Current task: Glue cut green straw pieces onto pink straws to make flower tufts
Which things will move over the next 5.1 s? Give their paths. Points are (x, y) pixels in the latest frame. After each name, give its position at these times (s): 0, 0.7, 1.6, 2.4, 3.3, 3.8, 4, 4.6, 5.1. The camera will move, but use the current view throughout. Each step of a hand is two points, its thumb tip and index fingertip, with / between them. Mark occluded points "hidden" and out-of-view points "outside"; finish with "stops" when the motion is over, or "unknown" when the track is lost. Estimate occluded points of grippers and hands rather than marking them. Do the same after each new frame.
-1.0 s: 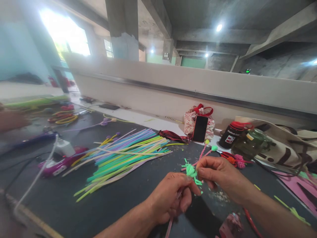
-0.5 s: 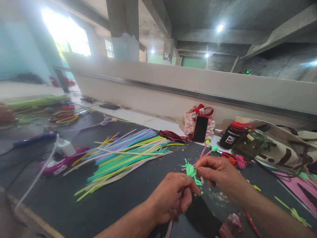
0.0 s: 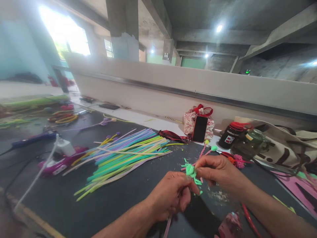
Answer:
left hand: (190, 179)/(197, 194) (187, 178)/(193, 193) (191, 186)/(197, 204) (189, 179)/(194, 193) (187, 179)/(194, 192) (185, 177)/(191, 188) stops
right hand: (195, 172)/(196, 176) (199, 167)/(188, 157) (197, 191)/(182, 173) (195, 173)/(194, 170) (194, 170)/(193, 174) stops

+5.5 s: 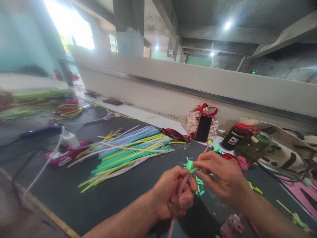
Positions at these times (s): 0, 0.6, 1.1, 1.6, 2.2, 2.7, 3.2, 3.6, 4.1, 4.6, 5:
pink straw with green tuft: (184, 183) (187, 186) (180, 171) (176, 173) (186, 189) (186, 190) (187, 187) (188, 190) (189, 194) (190, 199) (191, 200)
left hand: (188, 173)/(194, 189) (190, 177)/(194, 198) (184, 161)/(189, 166) (182, 165)/(183, 171) (190, 185)/(192, 192) (198, 182)/(198, 186) (197, 179)/(191, 186) (198, 183)/(193, 190) (198, 192)/(195, 200) (198, 203)/(199, 205) (199, 204)/(199, 209)
right hand: (201, 173)/(194, 166) (196, 189)/(186, 162) (196, 160)/(196, 160) (185, 168)/(182, 162) (196, 189)/(189, 163) (196, 181)/(189, 165) (198, 185)/(189, 167) (205, 189)/(194, 175) (207, 189)/(204, 194) (210, 193)/(209, 200) (211, 195)/(210, 202)

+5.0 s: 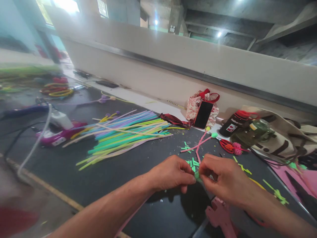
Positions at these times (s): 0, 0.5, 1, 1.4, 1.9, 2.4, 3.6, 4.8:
pink straw with green tuft: (187, 178) (188, 176) (188, 178) (188, 178) (187, 177) (187, 176) (193, 175) (193, 166)
left hand: (194, 182)/(194, 186) (192, 179)/(193, 186) (190, 180)/(192, 186) (189, 179)/(193, 186) (189, 178)/(192, 184) (188, 177)/(190, 184) (196, 175)/(194, 182) (201, 164)/(190, 173)
right hand: (206, 174)/(205, 180) (213, 176)/(213, 183) (207, 177)/(204, 183) (205, 176)/(202, 183) (204, 174)/(203, 182) (202, 172)/(201, 180) (212, 172)/(204, 173) (215, 182)/(201, 152)

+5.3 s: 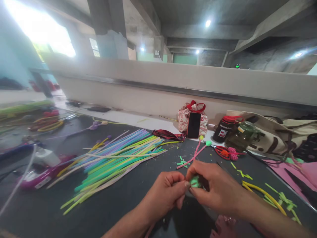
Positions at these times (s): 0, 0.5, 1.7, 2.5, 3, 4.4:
pink straw with green tuft: (187, 186) (187, 183) (185, 183) (186, 182) (188, 182) (183, 194)
left hand: (192, 182)/(187, 195) (190, 178)/(188, 193) (191, 179)/(189, 182) (183, 185)/(187, 187) (187, 184)/(189, 189) (194, 188)/(192, 189)
right hand: (196, 187)/(191, 186) (195, 184)/(192, 184) (194, 183)/(188, 183) (192, 186)/(189, 183) (196, 190)/(189, 180) (194, 187)/(187, 175)

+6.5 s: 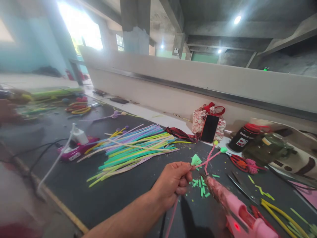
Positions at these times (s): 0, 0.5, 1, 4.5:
pink straw with green tuft: (186, 177) (186, 178) (190, 187) (193, 189)
left hand: (195, 167)/(195, 171) (196, 166)/(192, 174) (201, 174)/(197, 178) (200, 173)/(197, 182)

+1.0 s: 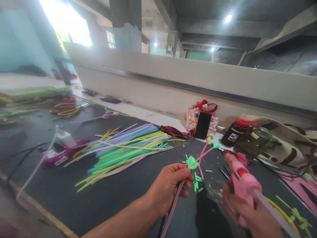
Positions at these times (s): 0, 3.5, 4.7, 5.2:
pink straw with green tuft: (182, 184) (185, 186) (187, 185) (183, 202)

